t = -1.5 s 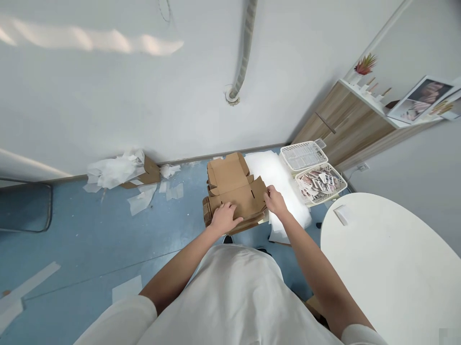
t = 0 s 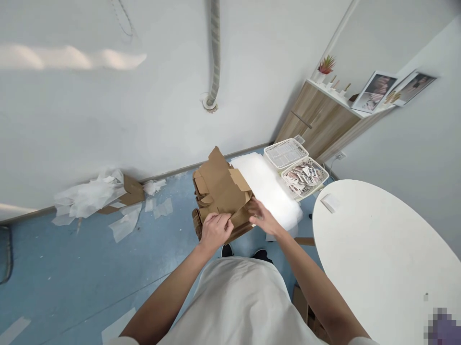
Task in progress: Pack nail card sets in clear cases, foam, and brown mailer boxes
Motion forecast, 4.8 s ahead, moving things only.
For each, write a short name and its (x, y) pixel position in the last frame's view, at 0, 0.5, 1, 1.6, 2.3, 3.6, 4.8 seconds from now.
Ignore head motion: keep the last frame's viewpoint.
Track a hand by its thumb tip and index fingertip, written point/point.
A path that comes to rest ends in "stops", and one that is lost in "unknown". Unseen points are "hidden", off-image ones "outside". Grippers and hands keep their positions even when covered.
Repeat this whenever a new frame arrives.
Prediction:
brown cardboard mailer box: (224, 192) (243, 189) (342, 218) (400, 273) (392, 266) (401, 267) (366, 263)
left hand: (227, 220)/(231, 218) (253, 228)/(252, 218) (297, 226)/(287, 207) (339, 252)/(343, 247) (342, 251)/(342, 236) (350, 265)/(371, 256) (322, 243)/(323, 236)
right hand: (249, 218)/(253, 197) (276, 200)/(273, 186) (363, 242)/(362, 231) (405, 307)/(393, 297) (387, 306)/(391, 306) (396, 286)/(387, 282) (337, 286)/(358, 269)

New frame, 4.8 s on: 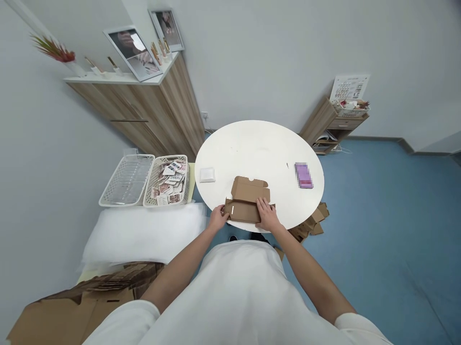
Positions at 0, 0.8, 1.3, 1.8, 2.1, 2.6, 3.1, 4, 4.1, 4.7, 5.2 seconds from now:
brown cardboard mailer box: (247, 201) (247, 203) (246, 206) (249, 203) (253, 198) (264, 190) (268, 189) (271, 184) (271, 184) (271, 175) (271, 175)
left hand: (227, 215)/(225, 207) (231, 214)/(229, 209) (226, 218)/(228, 214) (242, 230)/(239, 200) (248, 223)/(243, 197) (261, 213)/(251, 189) (267, 212)/(255, 188) (266, 204)/(252, 190) (264, 203)/(253, 193) (262, 197)/(257, 186) (233, 195)/(225, 187)
right hand: (257, 226)/(255, 201) (254, 232)/(253, 203) (253, 238)/(252, 206) unknown

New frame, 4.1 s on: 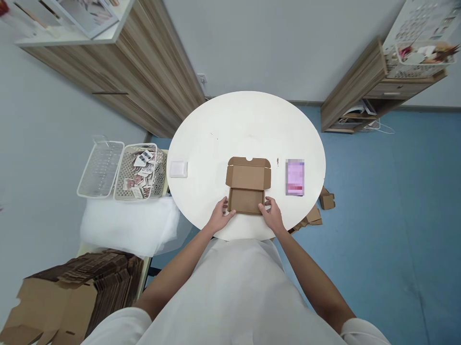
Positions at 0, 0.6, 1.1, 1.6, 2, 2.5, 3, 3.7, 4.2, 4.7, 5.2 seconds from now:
brown cardboard mailer box: (248, 188) (251, 176) (252, 176) (252, 176) (252, 176) (252, 176) (252, 176) (252, 176) (251, 177) (246, 183) (246, 193)
white foam-wrapped case: (179, 170) (179, 170) (179, 170) (178, 170) (180, 170) (220, 179) (248, 189) (248, 190) (248, 190) (248, 190) hidden
left hand: (234, 211)/(226, 195) (234, 203)/(233, 187) (200, 198)/(195, 186) (174, 175)/(174, 170) (176, 176)/(176, 170) (213, 190)/(212, 179) (244, 204)/(246, 193) (223, 167)/(226, 170) (222, 158)/(237, 166) (210, 169)/(230, 167) (226, 184)/(235, 185)
right hand: (261, 205)/(265, 198) (264, 197)/(267, 188) (239, 202)/(247, 191) (185, 172)/(191, 173) (185, 174)/(189, 173) (227, 187)/(230, 186) (257, 198)/(254, 192) (285, 173)/(278, 175) (284, 160)/(266, 166) (281, 173)/(265, 173) (273, 188)/(262, 186)

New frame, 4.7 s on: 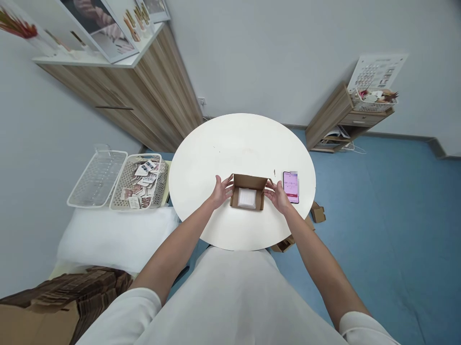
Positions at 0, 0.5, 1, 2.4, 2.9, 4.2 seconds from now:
brown cardboard mailer box: (249, 191) (249, 200) (248, 202) (244, 198) (244, 197) (238, 204)
left hand: (216, 176)/(233, 176) (232, 190)/(238, 193) (241, 211)/(237, 203) (231, 198)/(231, 200) (231, 198)/(229, 189) (224, 205)/(223, 198)
right hand: (280, 181)/(265, 181) (274, 194)/(263, 193) (258, 211)/(259, 206) (261, 192)/(259, 187) (261, 189)/(257, 194) (255, 205)/(256, 197)

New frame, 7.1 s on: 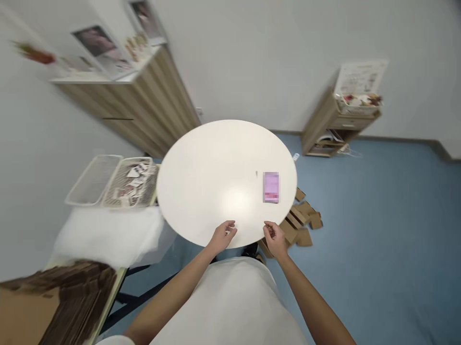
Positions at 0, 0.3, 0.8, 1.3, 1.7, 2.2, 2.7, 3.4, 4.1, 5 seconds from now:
card of purple press-on nails: hidden hidden hidden hidden (116, 197) (123, 198) (126, 199) (102, 205) (135, 235) (195, 206)
left hand: (235, 229)/(236, 223) (183, 239)/(185, 230) (112, 266)/(117, 257) (104, 231)/(108, 227) (111, 204)/(113, 201) (122, 201)/(125, 194) (125, 203)/(128, 196) (97, 212)/(103, 212) (123, 238)/(138, 234) (188, 207)/(192, 202)
right hand: (265, 229)/(263, 224) (207, 235)/(209, 232) (134, 254)/(140, 245) (124, 214)/(132, 211) (122, 200)/(128, 197) (130, 202)/(128, 199) (134, 196)/(131, 195) (107, 197)/(114, 193) (140, 227)/(145, 225) (207, 200)/(210, 198)

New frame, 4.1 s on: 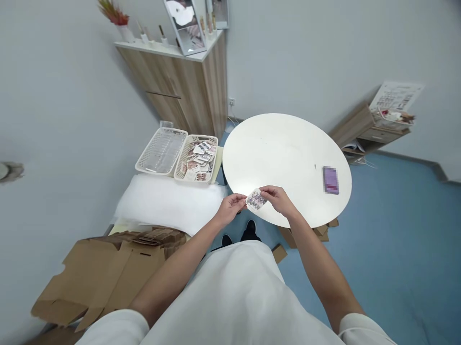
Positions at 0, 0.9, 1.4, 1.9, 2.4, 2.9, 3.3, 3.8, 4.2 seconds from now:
card of purple press-on nails: (256, 199) (291, 183) (266, 187) (254, 184) (256, 181) (244, 170) (237, 163) stops
left hand: (246, 200)/(248, 200) (283, 183)/(280, 180) (263, 192)/(260, 186) (251, 190)/(250, 186) (248, 192)/(252, 186) (237, 183)/(241, 175) (231, 176)/(234, 169) (232, 177)/(234, 169) (224, 195)/(223, 186)
right hand: (261, 193)/(257, 192) (302, 179)/(298, 179) (272, 185)/(270, 184) (260, 184)/(257, 182) (259, 193)/(260, 187) (243, 187)/(244, 179) (236, 180)/(237, 172) (237, 180)/(239, 172) (242, 192)/(237, 189)

